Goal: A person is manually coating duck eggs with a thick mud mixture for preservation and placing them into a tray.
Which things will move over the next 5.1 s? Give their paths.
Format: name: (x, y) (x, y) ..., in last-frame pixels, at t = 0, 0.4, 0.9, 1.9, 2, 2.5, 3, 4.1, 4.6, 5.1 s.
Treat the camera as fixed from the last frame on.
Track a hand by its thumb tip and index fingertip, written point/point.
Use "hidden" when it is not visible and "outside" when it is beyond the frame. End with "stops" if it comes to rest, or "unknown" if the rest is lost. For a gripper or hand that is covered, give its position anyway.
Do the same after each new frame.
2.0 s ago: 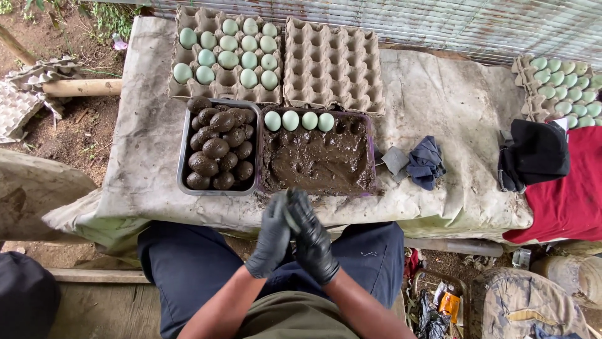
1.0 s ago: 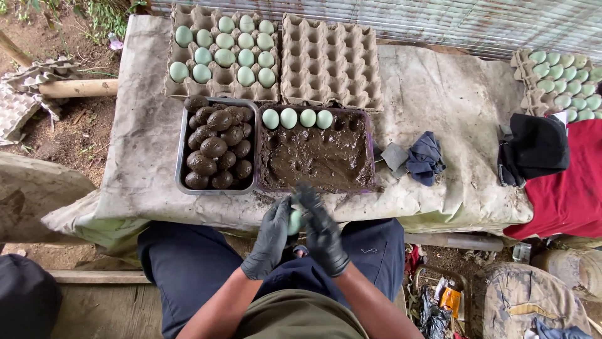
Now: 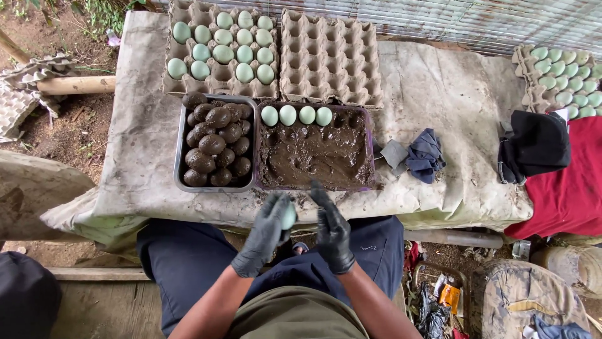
pale blue-green duck egg: (287, 217) (271, 204) (267, 201) (289, 222) hidden hidden hidden (274, 212) (217, 135) (212, 61)
gray sandpaper piece: (310, 213) (307, 229) (304, 225) (297, 219) (290, 232) (288, 239) (289, 247) (313, 231) (414, 172) (412, 172)
left hand: (285, 199)/(291, 200) (272, 183)/(269, 193) (267, 183)/(267, 185) (293, 204)/(298, 210) (289, 191)/(297, 196) (287, 186)/(291, 193) (287, 196)/(296, 196) (270, 189)/(280, 199) (238, 130)/(224, 121) (227, 73)/(208, 56)
right hand: (322, 210)/(316, 192) (311, 232)/(306, 212) (314, 232)/(306, 211) (293, 218)/(283, 198) (288, 233)/(277, 209) (280, 227)/(275, 213) (282, 244)/(279, 231) (318, 223)/(300, 208) (411, 166)/(413, 166) (411, 177)/(412, 166)

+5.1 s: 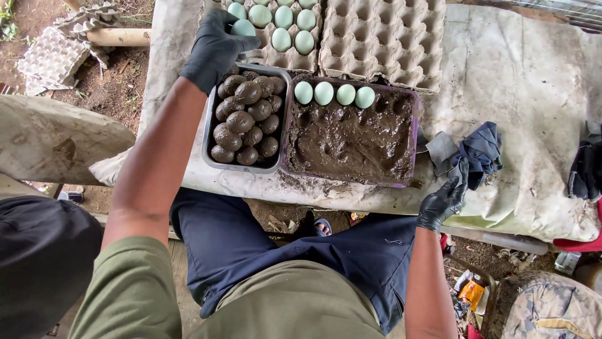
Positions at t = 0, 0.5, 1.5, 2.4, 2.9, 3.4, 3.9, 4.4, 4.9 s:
pale blue-green duck egg: (243, 31) (256, 24) (259, 37) stops
pale green duck egg: hidden hidden hidden (238, 33) (239, 17) (314, 111) (329, 187) hidden hidden
gray sandpaper piece: (460, 173) (458, 168) (455, 168) (453, 167) (451, 168) (464, 173) (405, 183) (336, 228) (330, 232)
left hand: (261, 43)/(241, 21) (254, 41)/(257, 12) (257, 43)/(261, 28) (240, 38)/(242, 21) (242, 26)/(241, 7) (301, 94)/(324, 92) (323, 156)/(345, 162) (326, 181)/(339, 178) (322, 184)/(332, 186)
right hand: (458, 179)/(460, 166) (454, 176)/(459, 164) (449, 170)/(452, 161) (444, 180)/(447, 173) (441, 181)/(454, 169) (451, 178)/(477, 174) (405, 176)/(409, 156) (322, 216)/(331, 189) (314, 239)/(320, 202)

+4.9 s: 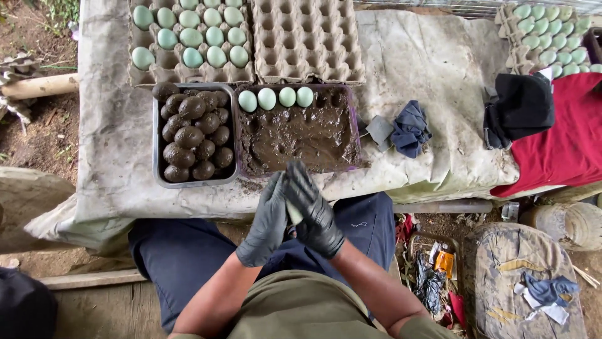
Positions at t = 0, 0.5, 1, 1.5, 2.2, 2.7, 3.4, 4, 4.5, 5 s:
pale green duck egg: hidden hidden hidden (281, 191) (257, 179) (266, 184) (274, 189) (284, 202) (282, 205) (279, 208)
gray sandpaper piece: (293, 210) (293, 207) (286, 226) (282, 232) (289, 225) (295, 225) (302, 239) (309, 195) (291, 209) (323, 206)
left hand: (279, 174)/(289, 176) (284, 175)/(296, 181) (285, 176)/(293, 185) (270, 176)/(284, 182) (248, 166)/(256, 166) (253, 161)/(274, 170) (261, 168)/(279, 174) (278, 176)/(284, 179) (273, 184)/(292, 201) (287, 205)/(287, 201)
right hand: (280, 219)/(279, 185) (290, 201)/(283, 184) (281, 226)/(274, 209) (286, 234)/(270, 214) (299, 222)/(281, 203) (305, 226)/(288, 204) (293, 229)/(281, 219) (305, 198)/(297, 181) (292, 213)/(282, 187) (328, 199)/(306, 181)

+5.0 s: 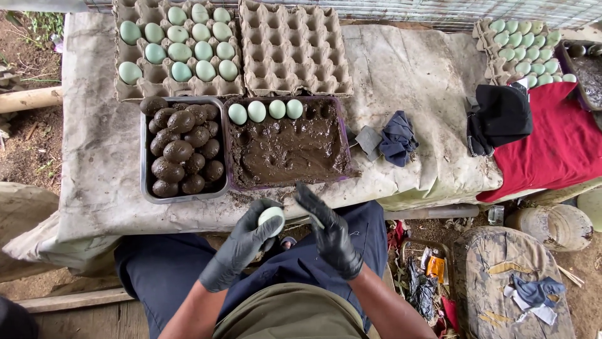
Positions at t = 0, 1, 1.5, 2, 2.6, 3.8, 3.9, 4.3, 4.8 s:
pale green duck egg: (271, 221) (263, 207) (260, 198) (261, 199) (280, 210) (272, 206) (256, 199) (266, 210) (269, 213)
gray sandpaper piece: (315, 218) (306, 226) (277, 249) (292, 247) (298, 229) hidden hidden hidden (283, 243)
left hand: (279, 217)/(278, 213) (254, 190)/(268, 196) (244, 181)/(250, 186) (250, 183)/(268, 185) (280, 205)/(285, 198) (262, 191)/(279, 192) (243, 183)/(258, 184) (258, 189)/(268, 184) (256, 196)/(268, 184)
right hand: (320, 211)/(297, 194) (308, 222)/(298, 204) (278, 245)/(261, 231) (301, 245)/(279, 228) (292, 228)/(293, 208) (288, 232)/(280, 212) (276, 253)/(259, 241) (291, 230)/(276, 214) (280, 232)/(265, 216)

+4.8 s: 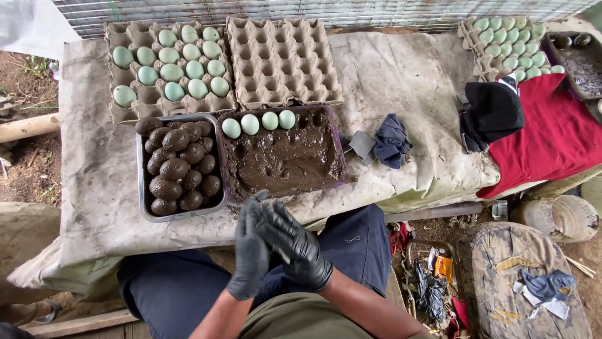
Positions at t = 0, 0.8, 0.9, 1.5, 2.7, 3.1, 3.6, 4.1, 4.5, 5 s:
pale green duck egg: (267, 223) (271, 227) (287, 231) hidden (262, 216) (268, 221) (276, 226) (252, 203) (262, 213) (257, 214)
gray sandpaper piece: (281, 252) (305, 215) hidden hidden hidden (273, 219) (275, 210) (276, 228) (278, 245) (277, 246)
left hand: (253, 207)/(265, 194) (267, 213)/(271, 212) (281, 217)/(285, 210) (278, 222)/(281, 211) (247, 206)/(257, 199) (260, 212)/(271, 206) (263, 212)/(274, 201) (240, 191)/(256, 187) (250, 200)/(260, 198) (240, 196)/(253, 196)
right hand: (278, 241)/(261, 227) (307, 218)/(296, 198) (296, 220)/(286, 198) (286, 226)/(280, 210) (283, 249)/(271, 221) (284, 234)/(273, 213) (284, 222)/(276, 199) (300, 243)/(289, 214) (285, 254)/(273, 234) (287, 250)/(270, 237)

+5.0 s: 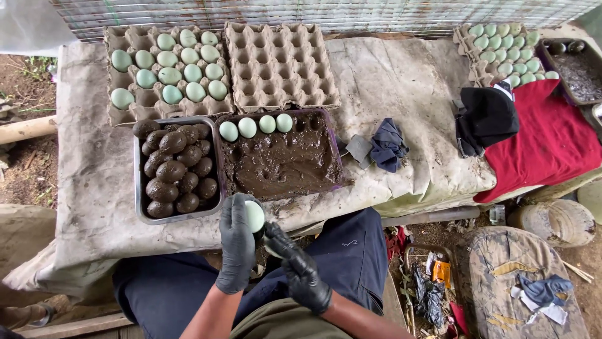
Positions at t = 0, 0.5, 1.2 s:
pale green duck egg: (253, 217) (245, 213) (263, 229)
gray sandpaper piece: (273, 249) (263, 266) (300, 223)
left hand: (236, 199)/(250, 199) (226, 195)/(250, 192) (259, 210)/(262, 211)
right hand: (283, 253)/(266, 240) (274, 272)/(257, 257) (298, 220)/(288, 201)

